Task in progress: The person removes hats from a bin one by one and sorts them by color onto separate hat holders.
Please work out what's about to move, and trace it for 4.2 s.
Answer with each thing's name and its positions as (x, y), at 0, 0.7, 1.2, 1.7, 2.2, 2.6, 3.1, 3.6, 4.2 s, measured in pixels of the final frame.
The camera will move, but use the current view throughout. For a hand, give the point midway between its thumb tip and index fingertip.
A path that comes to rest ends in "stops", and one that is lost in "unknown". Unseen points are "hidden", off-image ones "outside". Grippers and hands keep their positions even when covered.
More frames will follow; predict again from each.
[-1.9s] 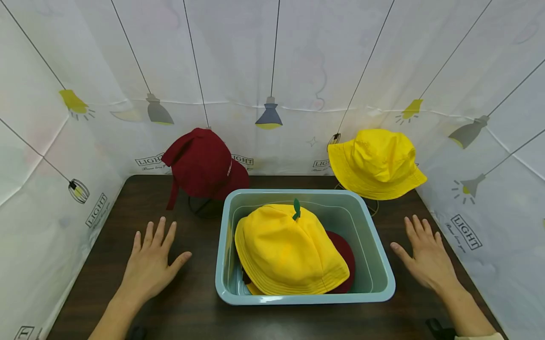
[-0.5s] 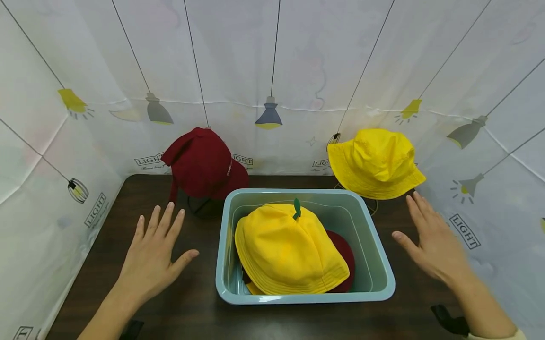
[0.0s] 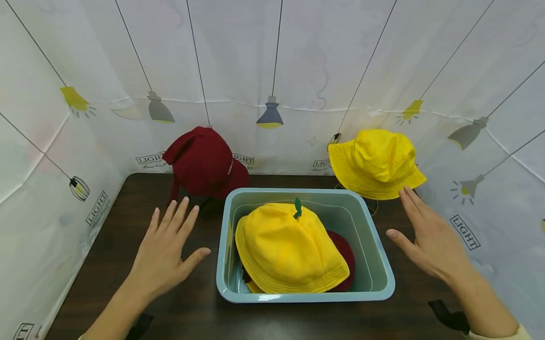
left hand: (212, 226) (223, 225) (231, 226) (236, 229) (237, 232) stops
right hand: (396, 209) (379, 206) (364, 207) (342, 213) (325, 220) (315, 223) (308, 224) (301, 223) (298, 226)

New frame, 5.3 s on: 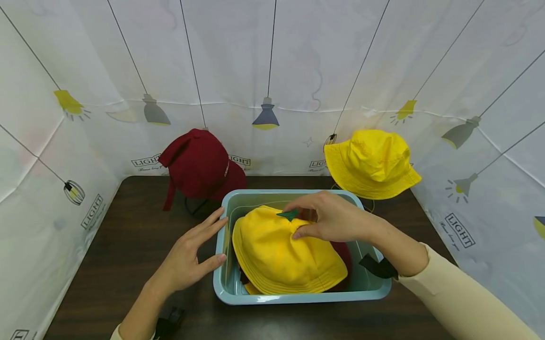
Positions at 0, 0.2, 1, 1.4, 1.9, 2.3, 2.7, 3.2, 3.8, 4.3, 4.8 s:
yellow bucket hat with green sprout: (285, 248) (285, 249) (287, 247) (291, 245) (295, 242) (298, 237) (301, 233) (306, 224) (317, 210) (329, 199) (343, 186)
right hand: (294, 225) (296, 226) (300, 221) (306, 214) (312, 211) (317, 207) (321, 203) (329, 193) (343, 178) (354, 165) (370, 149)

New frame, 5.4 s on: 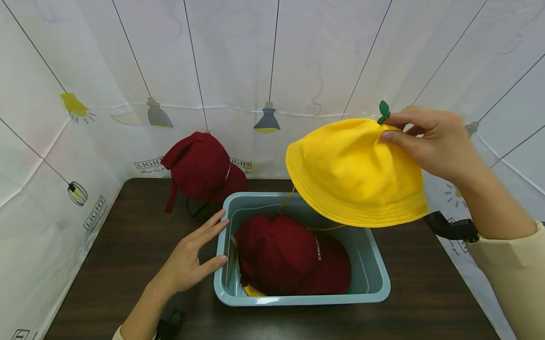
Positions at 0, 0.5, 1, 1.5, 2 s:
yellow bucket hat with green sprout: (358, 172) (373, 161) (386, 150) (396, 141) (406, 131)
right hand: (387, 133) (403, 120) (417, 107) (428, 97) (442, 86)

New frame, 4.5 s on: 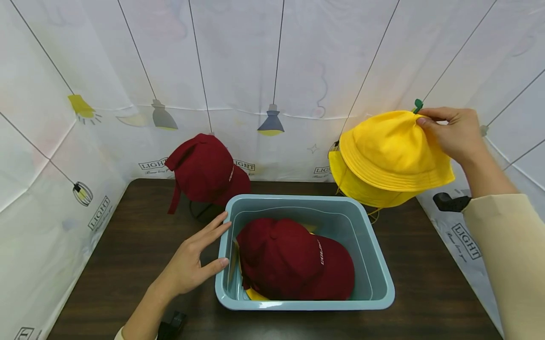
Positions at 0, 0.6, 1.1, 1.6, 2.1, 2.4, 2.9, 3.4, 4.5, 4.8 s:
yellow bucket hat with green sprout: (395, 151) (388, 158) (386, 160) stops
right hand: (422, 117) (413, 125) (414, 130) (414, 134) (411, 134) (411, 136) (414, 132) (420, 128) (395, 144) (382, 155)

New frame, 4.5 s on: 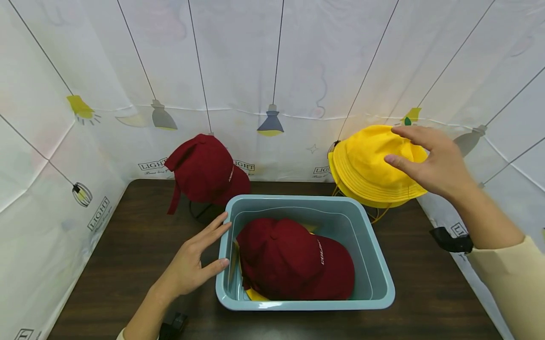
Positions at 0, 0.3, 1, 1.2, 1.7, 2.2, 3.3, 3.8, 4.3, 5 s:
right hand: (394, 144) (382, 155) (353, 177) (347, 182) (331, 197) (318, 207) (296, 227) (292, 232) (289, 238) (287, 242)

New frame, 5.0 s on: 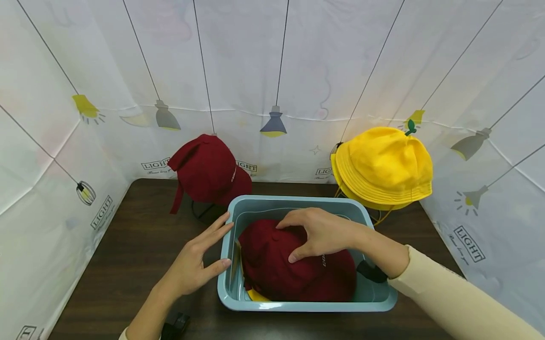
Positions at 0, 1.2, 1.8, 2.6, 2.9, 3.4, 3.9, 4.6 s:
dark red baseball cap: (295, 262) (295, 260) (295, 259) (297, 255) (297, 253) (300, 251) (302, 245) (303, 231)
right hand: (289, 243) (289, 239) (293, 236) (298, 228) (300, 225) (305, 220) (308, 214) (311, 200)

